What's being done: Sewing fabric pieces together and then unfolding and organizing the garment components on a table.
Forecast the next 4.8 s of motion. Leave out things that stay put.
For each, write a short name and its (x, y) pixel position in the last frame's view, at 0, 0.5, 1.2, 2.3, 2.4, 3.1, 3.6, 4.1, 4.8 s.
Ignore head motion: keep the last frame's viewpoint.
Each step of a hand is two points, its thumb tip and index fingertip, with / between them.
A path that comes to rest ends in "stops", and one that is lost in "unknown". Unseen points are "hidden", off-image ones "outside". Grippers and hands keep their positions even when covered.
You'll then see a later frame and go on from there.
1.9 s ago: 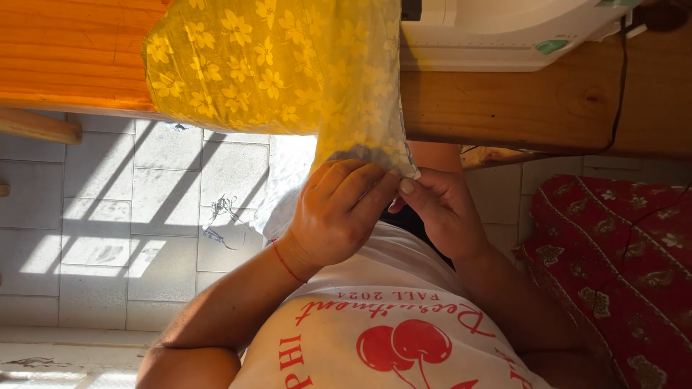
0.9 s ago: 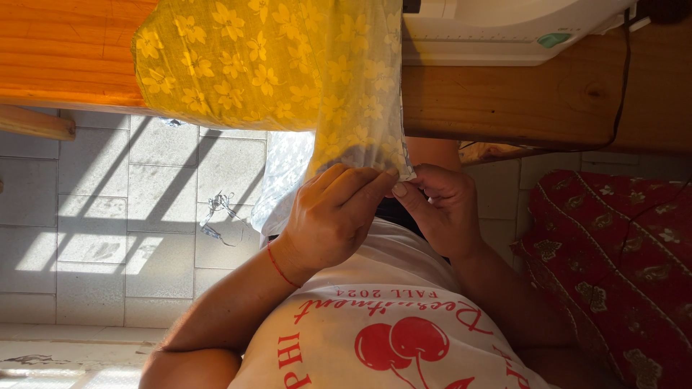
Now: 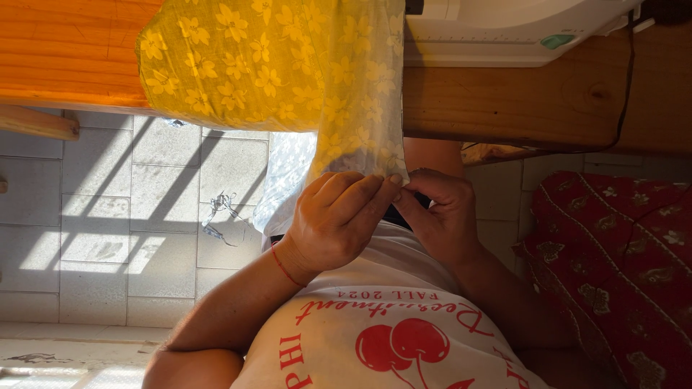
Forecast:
yellow floral fabric piece with white lining: (302, 80) (302, 77) (297, 34) (317, 98) (317, 98) (310, 98) stops
left hand: (388, 193)/(395, 181) (387, 192)/(391, 187) (379, 145)/(382, 93) (367, 97)/outside (367, 97)/outside (368, 91)/outside (364, 89)/outside (356, 95)/outside (351, 106)/outside
right hand: (397, 185)/(394, 202) (396, 191)/(391, 199) (389, 167)/(376, 161) (397, 194)/(391, 187) (398, 195)/(392, 186) (400, 186)/(394, 176) (396, 178)/(392, 169) (401, 173)/(391, 163) (403, 162)/(395, 153)

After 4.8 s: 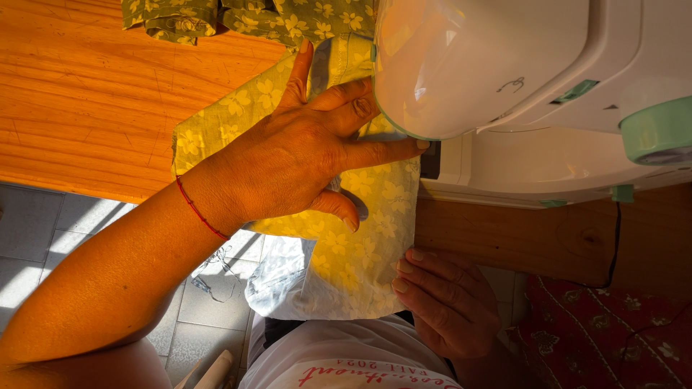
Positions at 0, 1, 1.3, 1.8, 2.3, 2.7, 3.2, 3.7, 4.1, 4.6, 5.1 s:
yellow floral fabric piece with white lining: (322, 221) (308, 173) (307, 178) (248, 142) (243, 141) (254, 139) (254, 137) (257, 133) (258, 130) (259, 125) (258, 121)
left hand: (361, 234)/(414, 148) (225, 180)/(147, 96) (187, 180)/(180, 173) (236, 33)/(244, 26) (372, 227)/(411, 153) (379, 237)/(414, 156) (386, 234)/(412, 158) (386, 224)/(413, 153) (384, 219)/(412, 150) (383, 219)/(416, 150) (375, 233)/(415, 153)
right hand: (405, 293)/(399, 284) (407, 258)/(402, 251) (406, 257)/(403, 249) (387, 261)/(380, 254) (402, 274)/(390, 259) (407, 281)/(397, 267) (406, 278)/(395, 264) (408, 273)/(396, 258) (410, 270)/(396, 254) (410, 266)/(398, 251) (410, 261)/(398, 246)

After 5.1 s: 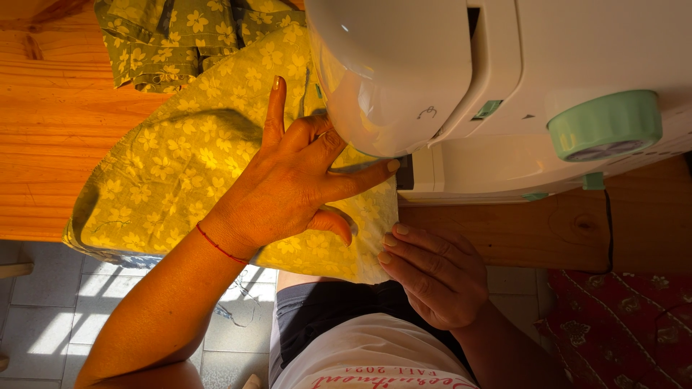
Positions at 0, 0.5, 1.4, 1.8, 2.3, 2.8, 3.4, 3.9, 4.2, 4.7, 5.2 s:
yellow floral fabric piece with white lining: (234, 158) (232, 156) (229, 151) (228, 149) (225, 143) (222, 141) (219, 136) (216, 134) (254, 160) (218, 165) (204, 133)
left hand: (361, 247)/(387, 166) (348, 253)/(364, 141) (352, 250)/(355, 129) (351, 245)/(343, 132) (352, 243)/(361, 104) (347, 236)/(364, 92) (345, 227)/(366, 87) (334, 219)/(373, 90) (207, 164)/(135, 90) (98, 90)/(85, 88) (364, 257)/(375, 204)
right hand: (396, 271)/(383, 258) (396, 270)/(383, 254) (401, 264)/(383, 247) (401, 261)/(382, 244) (400, 253)/(383, 239) (396, 246)/(381, 232) (399, 242)/(381, 227) (397, 235)/(379, 223) (392, 224)/(378, 219) (383, 224)/(375, 219) (390, 230)/(380, 226)

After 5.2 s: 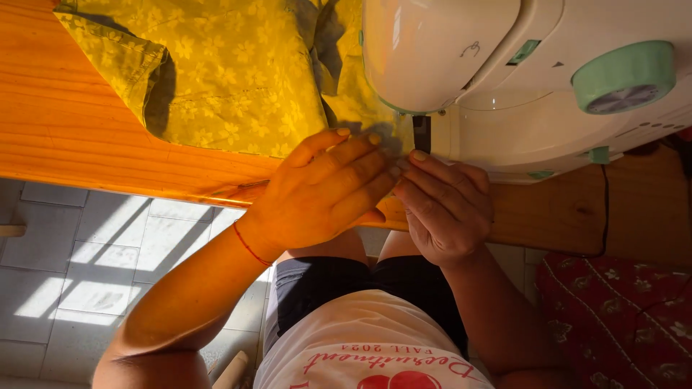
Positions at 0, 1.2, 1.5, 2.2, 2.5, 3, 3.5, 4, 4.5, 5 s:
yellow floral fabric piece with white lining: (238, 78) (239, 72) (234, 67) (233, 64) (235, 62) (233, 60) (234, 58) (234, 56) stops
left hand: (379, 211)/(393, 165) (377, 164)/(398, 142) (372, 157)/(405, 143) (372, 151)/(407, 142) (369, 153)/(408, 139) (366, 153)/(408, 136) (363, 149)/(408, 131) (366, 155)/(402, 138) (374, 185)/(392, 115) (376, 177)/(395, 108)
right hand: (405, 191)/(394, 188) (410, 192)/(396, 193) (410, 194)/(398, 193) (412, 189)/(398, 188) (411, 189)/(399, 186) (412, 184)/(400, 181) (413, 179)/(400, 178) (413, 176)/(401, 173) (414, 171)/(400, 169) (413, 164)/(399, 164)

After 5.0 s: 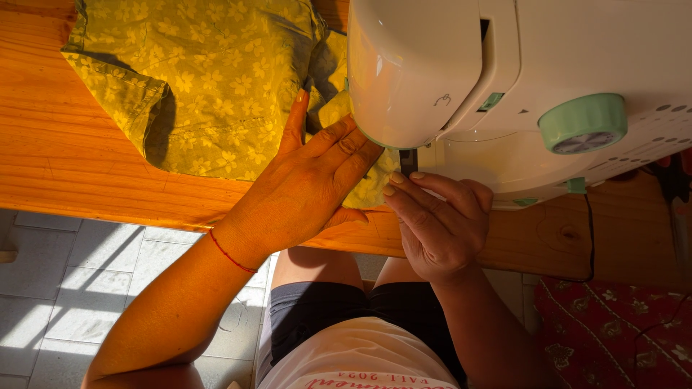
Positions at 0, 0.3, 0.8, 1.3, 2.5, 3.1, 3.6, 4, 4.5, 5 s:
left hand: (365, 206)/(381, 142) (372, 216)/(383, 137) (379, 217)/(383, 131) (369, 219)/(384, 124) (366, 188)/(380, 173) (366, 189)/(383, 177) (367, 188)/(382, 177) (361, 186)/(384, 175) (360, 181)/(385, 170) (358, 179)/(385, 164)
right hand: (398, 195)/(386, 194) (400, 195)/(385, 191) (397, 192)/(386, 186) (389, 191)/(387, 181) (392, 197)/(389, 184) (402, 194)/(393, 182) (402, 193)/(392, 183) (403, 193)/(393, 182) (400, 192)/(396, 176) (399, 189)/(395, 173)

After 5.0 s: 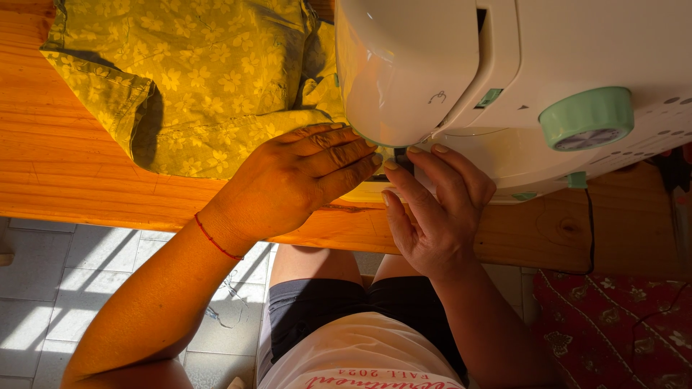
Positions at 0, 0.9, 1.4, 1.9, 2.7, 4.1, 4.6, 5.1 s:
yellow floral fabric piece with white lining: (212, 86) (213, 82) (212, 80) (204, 84) (201, 82) (201, 76) (200, 71) (197, 71)
left hand: (351, 178)/(379, 161) (345, 168)/(380, 152) (332, 159)/(377, 148) (322, 153)/(376, 144) (342, 142)/(375, 137) (342, 144)/(382, 135) (336, 151)/(380, 142) (345, 145)/(381, 127)
right hand: (393, 187)/(389, 171) (385, 190)/(390, 164) (442, 238)/(446, 214) (524, 222)/(553, 199) (554, 199)/(572, 180) (558, 178)/(555, 187) (570, 173)/(564, 183) (525, 215)/(521, 220)

